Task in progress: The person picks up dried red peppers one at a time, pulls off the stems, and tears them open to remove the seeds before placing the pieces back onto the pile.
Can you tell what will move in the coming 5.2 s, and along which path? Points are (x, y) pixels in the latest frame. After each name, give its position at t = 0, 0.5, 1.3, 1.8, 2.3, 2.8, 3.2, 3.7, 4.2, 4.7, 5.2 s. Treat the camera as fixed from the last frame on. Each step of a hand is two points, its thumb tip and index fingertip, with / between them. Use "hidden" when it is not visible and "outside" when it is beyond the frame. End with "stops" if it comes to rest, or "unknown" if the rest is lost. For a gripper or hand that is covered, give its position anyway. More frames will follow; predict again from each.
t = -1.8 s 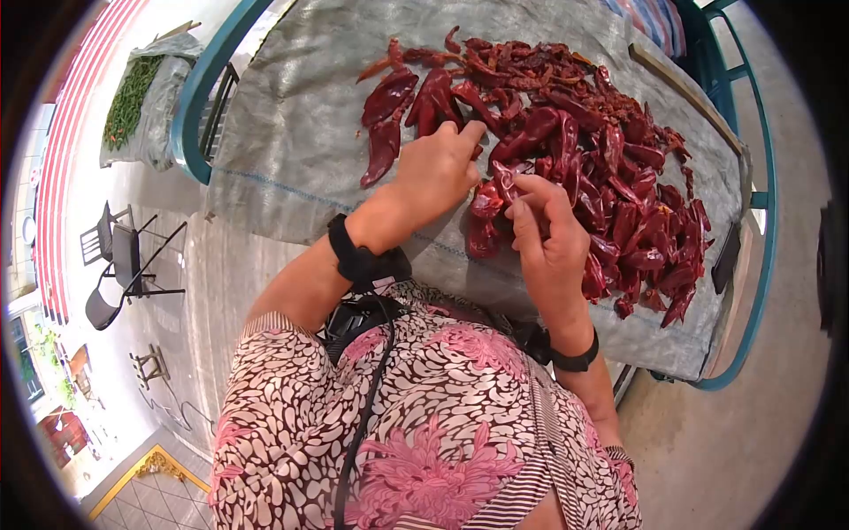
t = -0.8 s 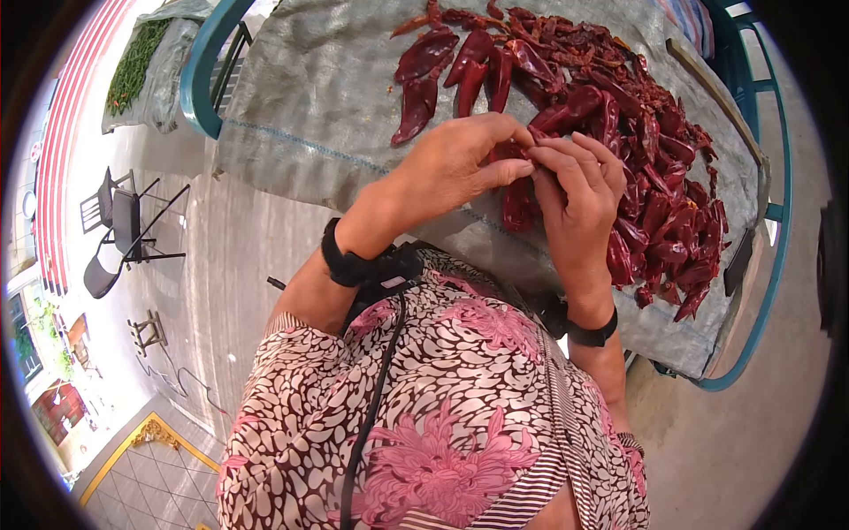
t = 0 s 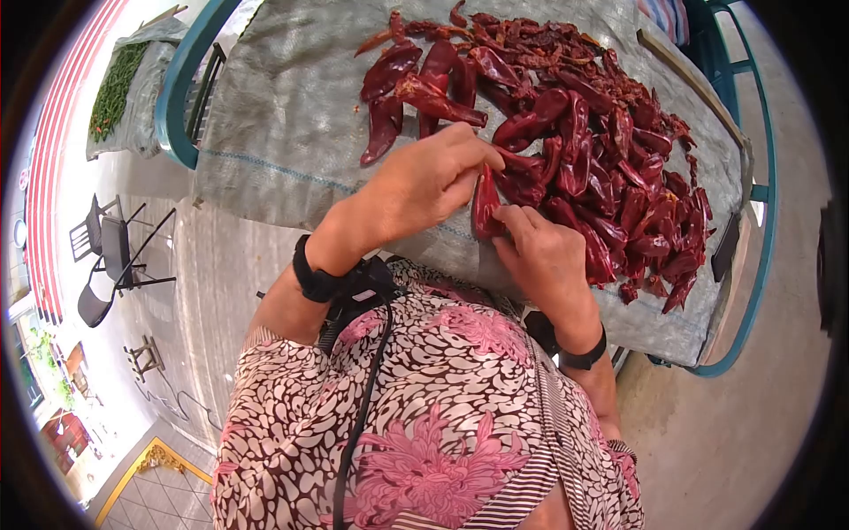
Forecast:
bright red tapered dried pepper: (486, 205) (462, 161) (422, 131) (400, 168) stops
long dark red dried pepper: (520, 164) (520, 164) (504, 154) (481, 169) (456, 129) hidden hidden hidden hidden hidden hidden
slender red dried pepper: hidden hidden hidden hidden hidden hidden hidden (535, 143) (517, 131) (499, 119) (497, 109)
left hand: (470, 173)/(503, 152) (455, 174)/(464, 124) (409, 143)/(414, 107) (463, 191)/(456, 134) (445, 164)/(441, 147) (466, 71)/(450, 59) (473, 91)/(468, 88) (523, 138)/(513, 111) (468, 84)/(463, 83) (464, 73)/(460, 86) (480, 83)/(480, 70)
right hand: (502, 238)/(501, 216) (549, 197)/(558, 173) (537, 179)/(539, 159) (513, 173)/(514, 157) (522, 166)/(522, 152) (565, 175)/(570, 167) (514, 211)/(535, 195) (553, 167)/(559, 159) (513, 193)/(513, 186) (515, 171)/(522, 171) (516, 156)/(518, 153)

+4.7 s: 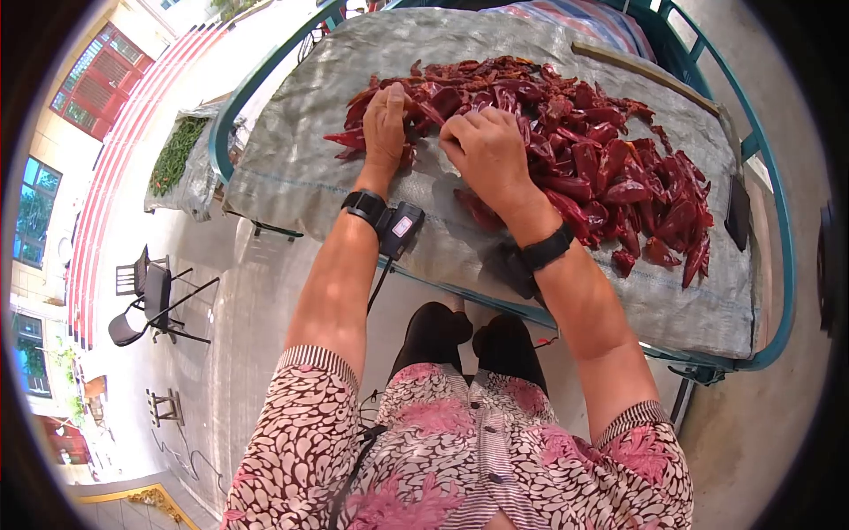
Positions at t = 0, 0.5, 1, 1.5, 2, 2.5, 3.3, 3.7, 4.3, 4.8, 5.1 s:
wrinkled red dried pepper: (478, 209) (478, 209) (478, 209) (478, 209) (478, 209) (475, 208) (422, 130) (417, 143) (422, 153) hidden hidden
left hand: (396, 86)/(405, 105) (422, 102)/(426, 97) (429, 115)/(429, 106) (423, 107)/(419, 113) (429, 103)/(424, 112) (420, 93)/(420, 107) (429, 99)/(430, 98) (421, 98)/(428, 97) (423, 119)/(435, 105) (441, 117)/(441, 103) (434, 112)/(435, 105)
right hand: (445, 144)/(448, 139) (443, 131)/(445, 130) (442, 136)/(443, 128) (451, 136)/(456, 137) (455, 125)/(464, 124) (486, 228)/(494, 205) (413, 109)/(432, 109) (402, 116)/(419, 122) (454, 127)/(471, 102) (449, 118)/(453, 100) (457, 120)/(459, 114)

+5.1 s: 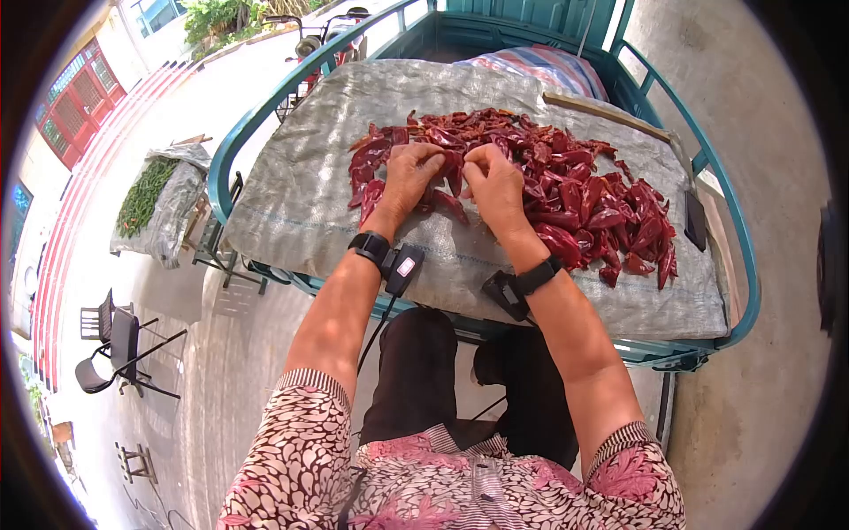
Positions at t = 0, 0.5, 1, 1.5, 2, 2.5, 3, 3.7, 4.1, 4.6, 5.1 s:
broad dark red dried pepper: hidden hidden hidden hidden hidden hidden (507, 168) (538, 188) (548, 171) (542, 167) (500, 165)
left hand: (440, 159)/(439, 153) (459, 181)/(447, 156) (456, 172)/(463, 167) (438, 143)/(443, 133) (473, 157)/(465, 128) (498, 203)/(481, 190) (489, 171)/(487, 162) (527, 206)/(524, 184) (523, 159)/(527, 149) (523, 171)/(526, 159) (516, 175)/(494, 157)
right hand: (466, 165)/(467, 160) (497, 165)/(499, 154) (498, 156)/(500, 155) (499, 159)/(507, 152) (522, 162)/(527, 147) (520, 167)/(523, 151) (523, 167)/(524, 159) (567, 174)/(568, 162) (549, 182)/(559, 161) (575, 189)/(574, 169) (605, 209)/(604, 200)

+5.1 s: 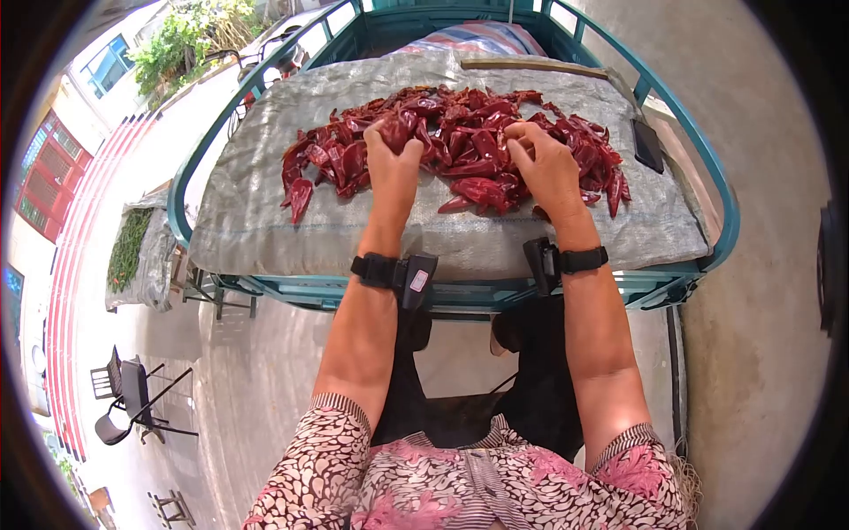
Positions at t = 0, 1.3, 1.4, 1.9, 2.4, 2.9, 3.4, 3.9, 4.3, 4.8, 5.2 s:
broad dark red dried pepper: (397, 131) (418, 127) hidden hidden hidden hidden hidden hidden hidden hidden hidden
plump red dried pepper: (479, 192) (479, 192) (479, 192) (469, 159) (457, 149) (436, 139) hidden hidden hidden hidden hidden
left hand: (413, 136)/(391, 126) (421, 143)/(412, 114) (415, 144)/(408, 115) (426, 157)/(427, 117) (449, 162)/(456, 126) (417, 150)/(411, 109) (417, 142)/(400, 107) (454, 150)/(443, 116) (446, 150)/(439, 122) (390, 142)/(369, 115) (418, 172)/(418, 126)
right hand: (511, 143)/(511, 135) (477, 147)/(483, 136) (479, 168)/(486, 152) (488, 158)/(483, 140) (470, 139)/(468, 123) (502, 127)/(506, 107) (487, 149)/(489, 121) (456, 121)/(469, 99) (441, 118)/(446, 113) (477, 110)/(471, 105) (468, 112)/(465, 107)

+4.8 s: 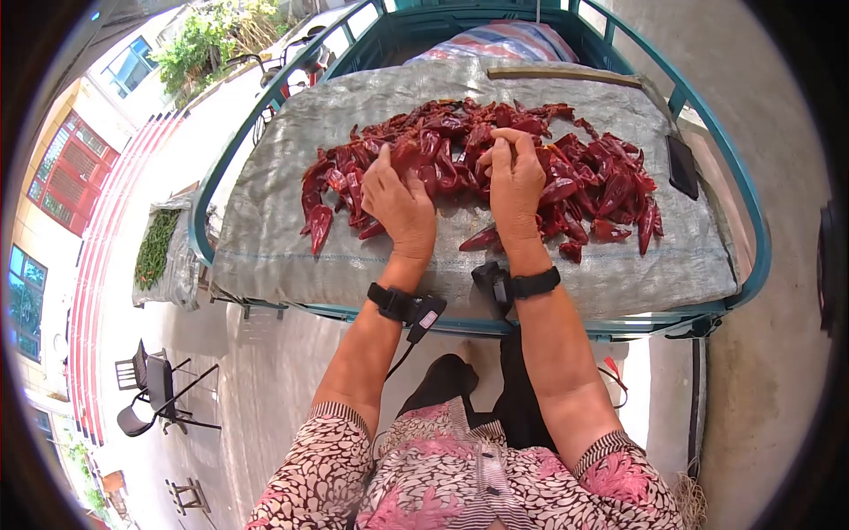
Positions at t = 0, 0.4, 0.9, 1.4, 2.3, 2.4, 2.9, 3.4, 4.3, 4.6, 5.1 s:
flat red dried pepper: hidden hidden (450, 170) (452, 154) (434, 147) (435, 154) hidden hidden hidden hidden hidden
left hand: (408, 173)/(385, 146) (439, 203)/(439, 153) (429, 172)/(439, 147) (433, 164)/(445, 144) (440, 157)/(437, 147) (442, 161)/(439, 151) (412, 155)/(402, 138) (430, 142)/(428, 132) (412, 136)/(407, 116) (441, 137)/(458, 109) (454, 119)/(468, 92)
right hand: (500, 140)/(494, 134) (490, 143)/(487, 136) (485, 144)/(484, 137) (467, 149)/(467, 148) (475, 141)/(478, 143) (469, 145)/(468, 147) (477, 147)/(478, 148) (473, 146)/(483, 134) (486, 145)/(496, 130) (486, 146)/(495, 129) (491, 139)/(502, 127)

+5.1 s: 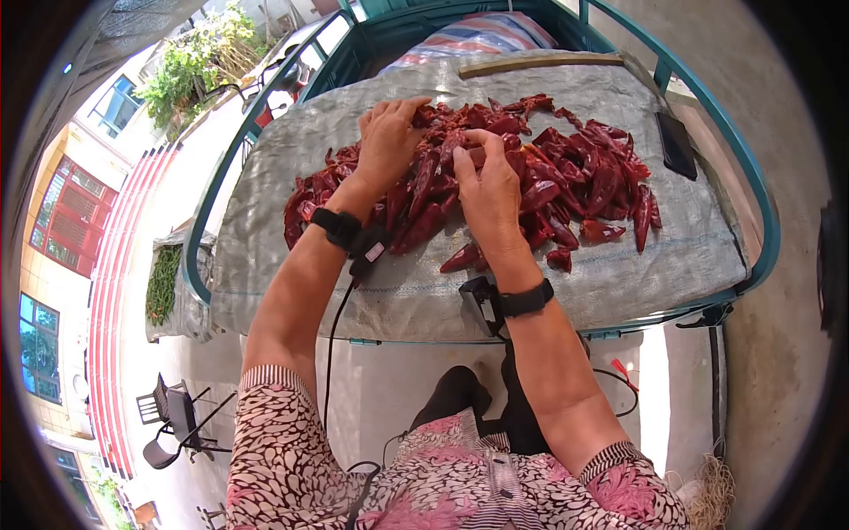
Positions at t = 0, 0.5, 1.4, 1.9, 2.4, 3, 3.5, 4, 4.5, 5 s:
small red dried pepper: hidden (449, 146) (444, 145) (429, 162) hidden hidden hidden hidden hidden hidden
wide dark red dried pepper: hidden hidden hidden hidden hidden (447, 142) (401, 126) hidden hidden hidden
broad bright red dried pepper: hidden hidden hidden hidden hidden hidden (453, 162) (484, 153) (419, 134) hidden
left hand: (420, 133)/(430, 101) (392, 167)/(391, 124) (424, 159)/(424, 151) (419, 170)/(428, 145) (449, 148)/(431, 119) (426, 156)/(431, 130) (399, 143)/(392, 121) (480, 175)/(476, 159) (437, 129)/(428, 116) (403, 139)/(390, 113)
right hand: (457, 152)/(469, 136) (470, 149)/(464, 142) (460, 142)/(466, 142) (439, 160)/(447, 149) (485, 138)/(489, 127) (477, 132)/(483, 128) (492, 127)/(489, 124) (512, 125)/(506, 121) (472, 127)/(463, 143) (505, 129)/(506, 120)

